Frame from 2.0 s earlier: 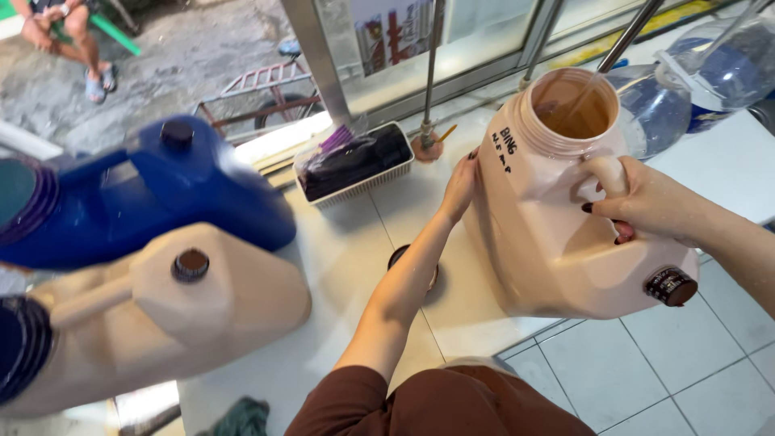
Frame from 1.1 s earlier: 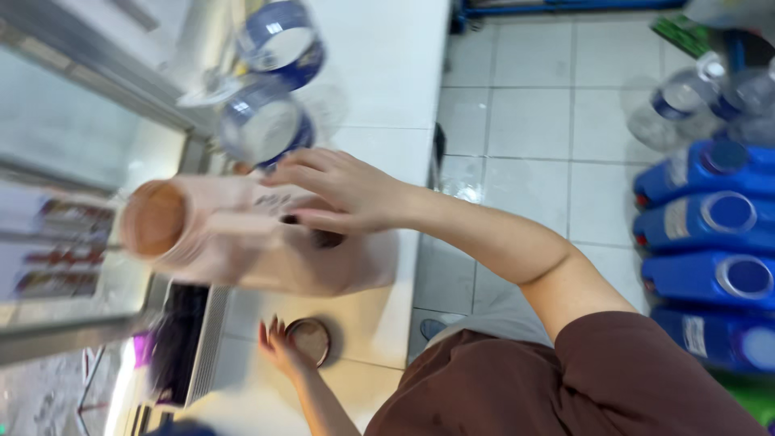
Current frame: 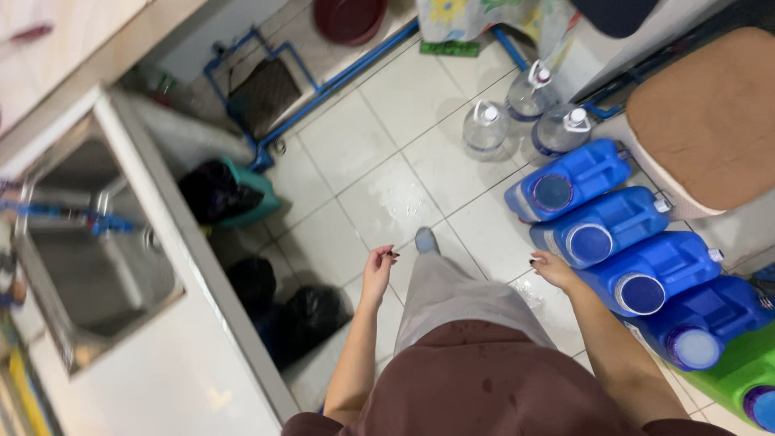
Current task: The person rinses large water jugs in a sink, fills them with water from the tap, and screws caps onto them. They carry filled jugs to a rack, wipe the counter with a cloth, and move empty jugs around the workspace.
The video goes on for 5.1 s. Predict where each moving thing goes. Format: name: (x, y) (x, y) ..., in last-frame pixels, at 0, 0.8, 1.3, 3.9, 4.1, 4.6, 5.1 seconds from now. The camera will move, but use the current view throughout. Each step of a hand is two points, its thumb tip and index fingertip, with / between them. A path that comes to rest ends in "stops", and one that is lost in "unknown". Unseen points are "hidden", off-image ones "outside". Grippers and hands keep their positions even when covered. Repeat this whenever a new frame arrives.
clear plastic bottle with blue label: (486, 130) (485, 144) (471, 164) outside outside outside outside
clear plastic bottle with blue label: (530, 94) (530, 94) (530, 94) outside outside outside outside
clear plastic bottle with blue label: (561, 130) (562, 116) (537, 125) outside outside outside outside
left hand: (390, 248)/(393, 240) (503, 89)/(495, 86) (501, 134)/(484, 150) outside outside outside outside
right hand: (518, 255)/(516, 245) (578, 90)/(596, 102) (521, 107)/(548, 110) outside outside outside outside

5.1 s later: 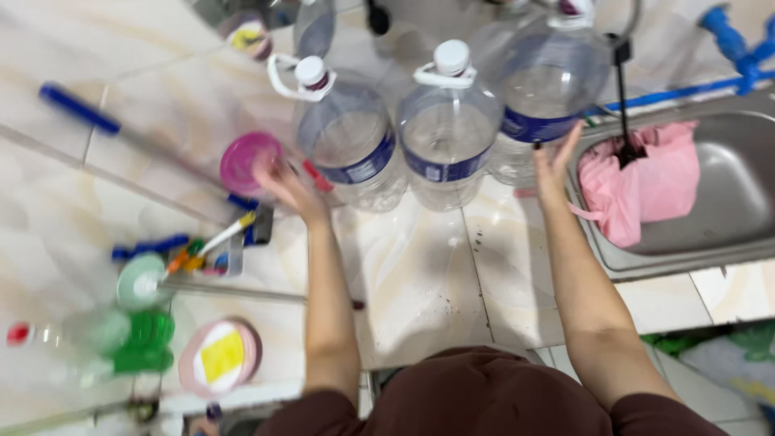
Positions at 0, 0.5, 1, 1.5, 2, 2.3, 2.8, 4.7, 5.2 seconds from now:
blue jug with dark cap: outside outside outside outside outside outside outside (462, 273) (371, 300)
blue jug with white-rimmed cap: outside outside outside outside outside outside outside (568, 216) (474, 271)
left hand: (281, 166)/(270, 155) (434, 201)/(441, 189) (647, 324)/(663, 315) outside outside outside outside (341, 264)/(287, 275) (322, 294)/(284, 301)
right hand: (533, 144)/(579, 120) (547, 251)/(570, 225) outside outside outside outside outside (609, 187)/(564, 165) unknown

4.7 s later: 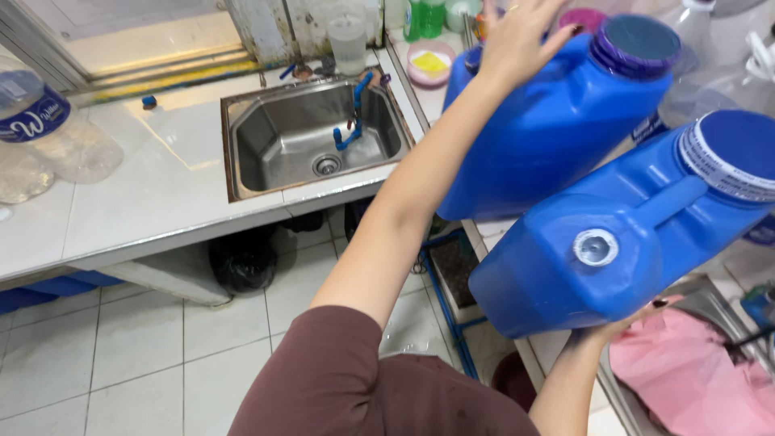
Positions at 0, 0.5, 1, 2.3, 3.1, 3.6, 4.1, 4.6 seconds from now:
blue jug with dark cap: (551, 127) (498, 105) hidden hidden hidden hidden hidden hidden
blue jug with white-rimmed cap: (618, 242) (538, 184) hidden hidden hidden hidden hidden hidden
left hand: (546, 22)/outside (502, 57)/(490, 38) (241, 420)/(242, 421) outside outside outside outside outside

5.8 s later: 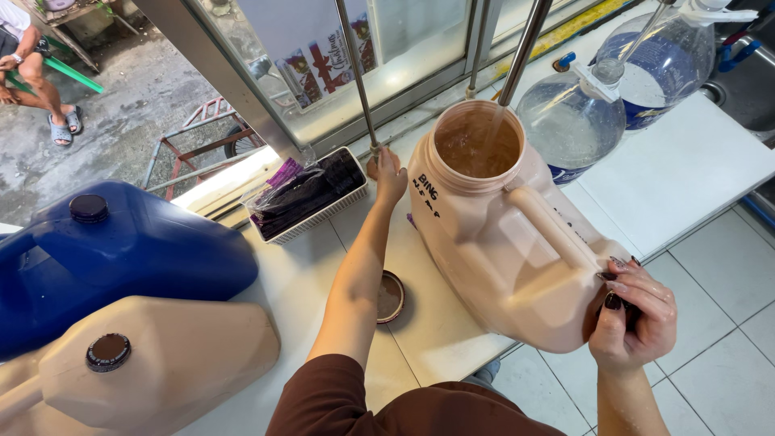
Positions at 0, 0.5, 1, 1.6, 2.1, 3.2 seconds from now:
beige water jug marked BING: (506, 236) (507, 235) (504, 234) (512, 235) (511, 237) (523, 239)
left hand: (406, 160)/(380, 135) (413, 156)/(386, 129) (410, 147)/(402, 132) (407, 165)/(389, 132) (424, 158)/(403, 129) (416, 155)/(417, 132)
right hand: (618, 295)/(625, 290) (615, 293)/(622, 286) (615, 291)/(623, 286) (618, 294)/(629, 286) (622, 295)/(633, 288) (639, 297)/(646, 289)

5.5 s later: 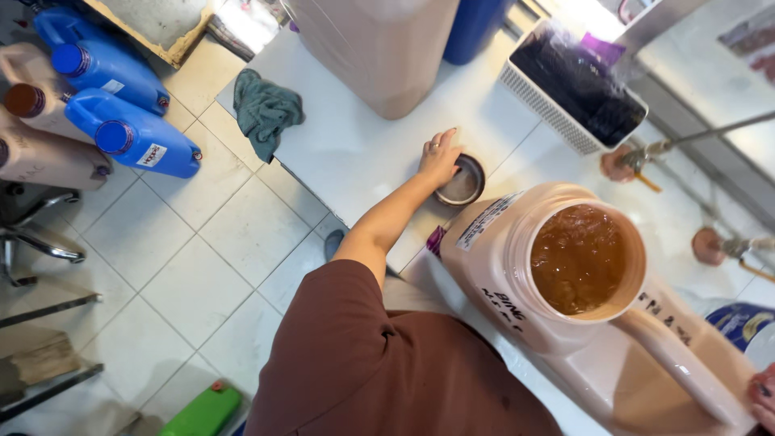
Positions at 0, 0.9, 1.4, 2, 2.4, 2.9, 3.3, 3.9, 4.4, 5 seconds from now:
beige water jug marked BING: (593, 321) (350, 126) (213, 25) (201, 27) (198, 50) stops
large brown screw cap: (459, 179) (244, 105) (202, 188) (343, 170) (333, 87) outside outside outside outside outside
green cloth: (264, 109) (235, 80) (236, 188) (363, 183) (360, 193) stops
left hand: (461, 163)/(468, 142) (251, 93)/(249, 92) (254, 186)/(254, 177) (408, 165)/(414, 145) (492, 48)/(504, 15) outside outside outside outside outside
right hand: (754, 397)/(763, 374) (473, 175)/(462, 134) (317, 44)/(296, 2) (305, 59)/outside (425, 37)/outside outside outside outside outside outside

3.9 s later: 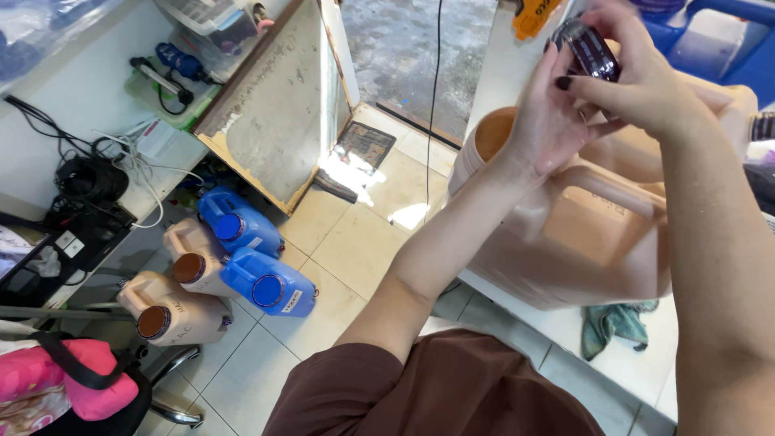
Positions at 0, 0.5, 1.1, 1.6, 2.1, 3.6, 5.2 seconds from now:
large brown screw cap: (589, 58) (670, 60) (689, 64) (652, 82) (662, 77) (506, 159) hidden
translucent inner lid: hidden (674, 63) (691, 68) (644, 91) (507, 133) hidden hidden
left hand: (545, 50)/(594, 36) (634, 52)/(649, 1) (646, 51)/(702, 10) (627, 72)/(630, 41) (523, 98)/(542, 81) (529, 117)/(542, 116) unknown
right hand: (583, 84)/(592, 22) (760, 46)/(679, 17) (774, 53)/(695, 14) (709, 67)/(660, 26) (709, 62)/(661, 31) (541, 143)/(577, 92) outside

